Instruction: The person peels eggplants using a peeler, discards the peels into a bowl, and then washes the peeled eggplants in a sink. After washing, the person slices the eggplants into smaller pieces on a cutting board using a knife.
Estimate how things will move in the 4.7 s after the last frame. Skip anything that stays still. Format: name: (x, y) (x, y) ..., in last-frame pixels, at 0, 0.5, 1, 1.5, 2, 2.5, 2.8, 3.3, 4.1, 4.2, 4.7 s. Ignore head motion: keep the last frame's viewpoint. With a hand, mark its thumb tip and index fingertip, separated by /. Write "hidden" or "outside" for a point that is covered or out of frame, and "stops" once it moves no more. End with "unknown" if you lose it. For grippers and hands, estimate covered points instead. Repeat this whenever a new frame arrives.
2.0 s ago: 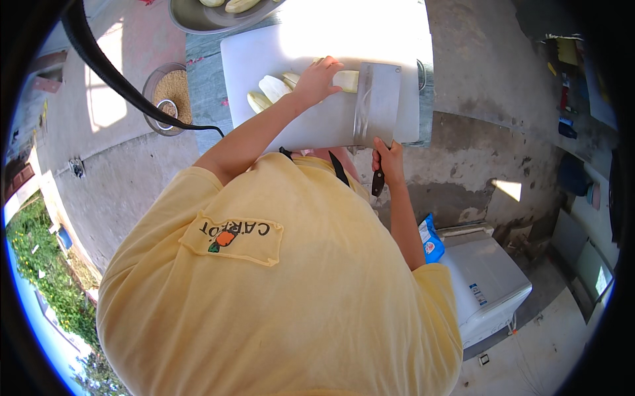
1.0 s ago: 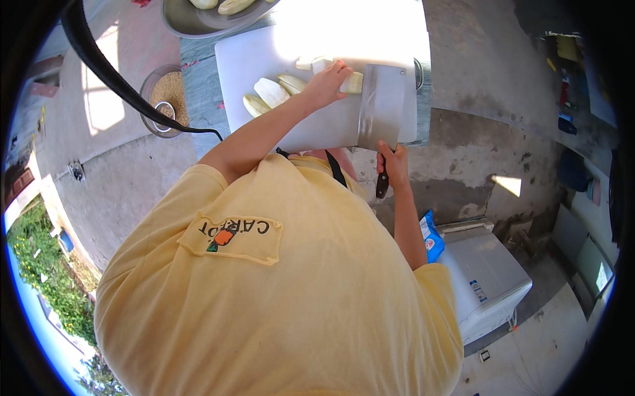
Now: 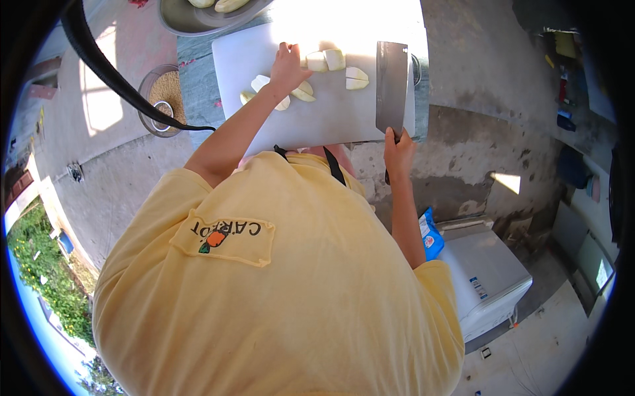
steel cleaver with dark handle: (392, 91) (355, 96) (384, 112) (375, 90) (334, 87) (361, 89) (348, 107) (352, 111) (371, 116) stops
peeled eggplant slice: (337, 66) (337, 66) (353, 77) (351, 73) hidden hidden hidden hidden hidden hidden hidden
pale green eggplant slice: (302, 88) (302, 88) (302, 88) (302, 88) (302, 88) (300, 90) (299, 88) (305, 87) (320, 85) stops
left hand: (312, 69)/(304, 48) (305, 65)/(305, 55) (352, 87)/(357, 69) (352, 86)/(353, 68) (282, 84)/(283, 66) (314, 90)/(313, 75) (302, 90)/(306, 77) (313, 89)/(319, 77) stops
right hand: (388, 128)/(389, 131) (364, 130)/(367, 139) (383, 141)/(382, 152) (376, 121)/(377, 129) (356, 116)/(362, 118) (365, 123)/(368, 135) (355, 138)/(356, 150) (356, 142)/(357, 154) (380, 156)/(384, 162) stops

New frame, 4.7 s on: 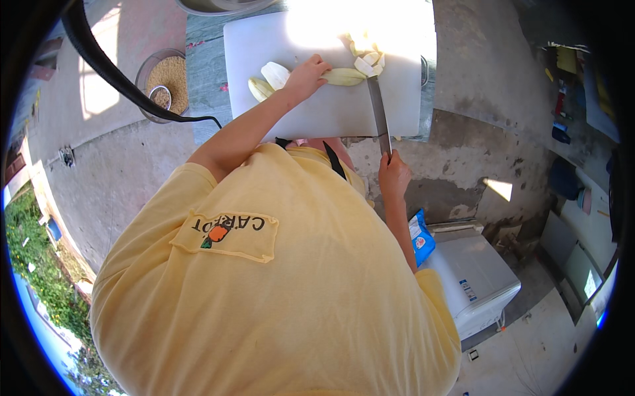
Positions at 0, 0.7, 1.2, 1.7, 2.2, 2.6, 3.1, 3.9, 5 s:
steel cleaver with dark handle: (379, 115) (358, 110) (352, 108) (375, 110) (359, 100) (344, 87) (349, 75) (316, 93) (339, 86)
pale green eggplant slice: (338, 76) (329, 75) (327, 75) (338, 75) (338, 74) (315, 61) hidden hidden hidden
white eggplant slice: (276, 75) (276, 75) (276, 75) (276, 75) (276, 75) (276, 75) (298, 73) (285, 78) (294, 66)
left hand: (324, 81)/(329, 71) (322, 80)/(325, 71) (321, 79)/(324, 72) (332, 81)/(337, 67) (335, 83)/(338, 72) (289, 77)/(295, 55) (303, 88)/(292, 63) (290, 86)/(289, 72) (292, 74)/(286, 53)
right hand: (385, 153)/(388, 160) (364, 141)/(365, 154) (355, 135)/(357, 149) (375, 140)/(375, 152) (359, 129)/(361, 140) (360, 123)/(365, 127) (357, 107)/(360, 120) (331, 121)/(337, 130) (347, 117)/(351, 130)

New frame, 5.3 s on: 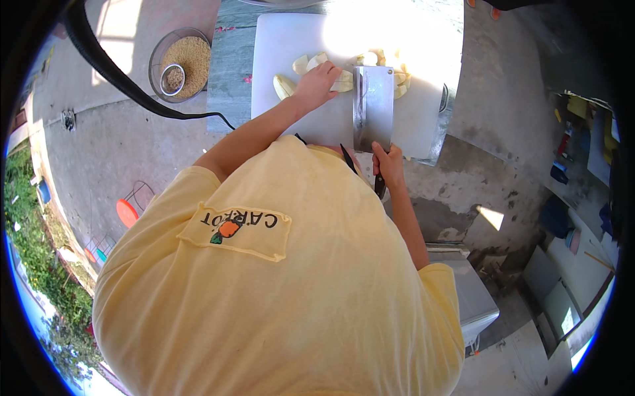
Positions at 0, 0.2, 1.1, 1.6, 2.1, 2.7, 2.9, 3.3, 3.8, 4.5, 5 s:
steel cleaver with dark handle: (373, 112) (367, 111) (356, 79) (339, 103) (331, 92) (332, 95) (327, 85) (414, 112) (359, 115) (392, 120) (351, 120)
rounded pale green eggplant slice: (284, 87) (284, 87) (298, 87) (300, 83) (292, 80) (307, 82) (301, 79) (297, 77) hidden hidden hidden
bunch of eggplant chunks: hidden hidden hidden hidden hidden hidden (351, 74) (354, 74) (365, 82) (358, 79) (358, 82)
left hand: (334, 92)/(339, 72) (334, 92)/(338, 74) (287, 93)/(291, 77) (293, 89)/(295, 79) (288, 87)/(286, 75) (303, 91)/(305, 77) (300, 90)/(295, 71) (339, 93)/(337, 57) (359, 90)/(364, 67) (351, 94)/(343, 56) (367, 99)/(363, 71)
right hand: (375, 142)/(377, 156) (367, 140)/(370, 154) (362, 111)/(365, 117) (351, 133)/(355, 142) (346, 124)/(350, 133) (343, 126)/(348, 136) (341, 116)/(347, 124) (398, 139)/(396, 150) (396, 141)/(398, 135) (384, 145)/(379, 154) (345, 140)/(344, 151)

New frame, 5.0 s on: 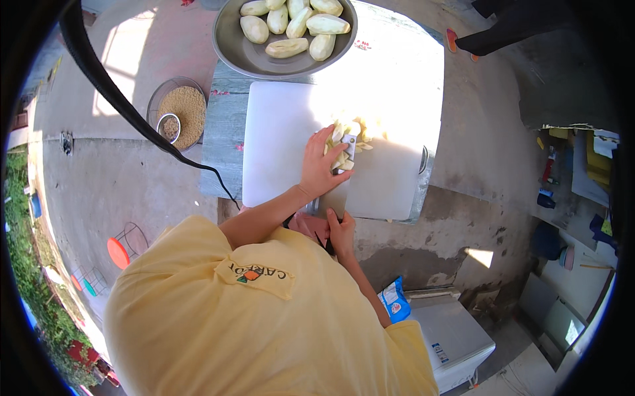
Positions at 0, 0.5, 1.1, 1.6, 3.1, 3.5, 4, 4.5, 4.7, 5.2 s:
steel cleaver with dark handle: (335, 188) (331, 106) (393, 151) (345, 138) (313, 149) (315, 152) (301, 158) (286, 166) (286, 165) (283, 144)
bunch of eggplant chunks: (341, 151) (302, 105) (255, 56) (255, 56) (255, 56) (255, 56) (255, 56) (255, 56) (255, 56) hidden
bunch of eggplant chunks: (365, 133) (365, 133) (368, 130) (346, 107) (273, 51) (273, 51) hidden hidden hidden hidden
whole peeled eggplant: (287, 48) (287, 48) (287, 48) (287, 48) (288, 153) (281, 163) (286, 160) stops
left hand: (349, 169)/(345, 143) (285, 38)/(271, 24) (377, 147)/(366, 110) (355, 125)/(351, 98) (274, 169)/(290, 157) (275, 175)/(283, 165) (281, 173)/(289, 164) stops
right hand: (329, 208)/(328, 218) (340, 147)/(342, 157) (382, 177)/(381, 185) (337, 166)/(338, 174) (329, 186)/(330, 174) (331, 192)/(331, 180) (329, 200)/(325, 187) (321, 209)/(321, 206) (320, 208)/(321, 206) (309, 179)/(310, 175)

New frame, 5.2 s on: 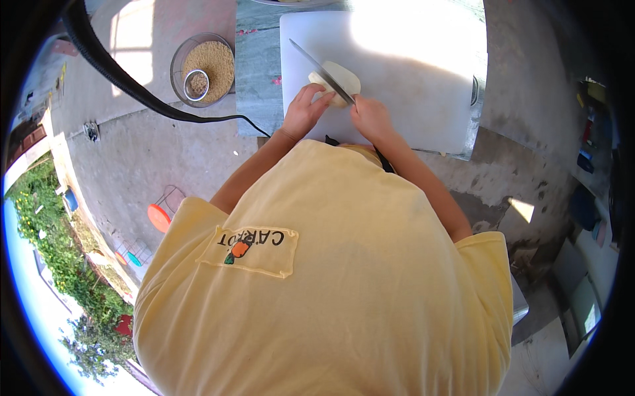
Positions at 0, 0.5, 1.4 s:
steel cleaver with dark handle: (323, 73) (333, 101) (318, 80)
right hand: (356, 108)/(356, 104) (362, 145)/(372, 141) (351, 116)/(349, 104)

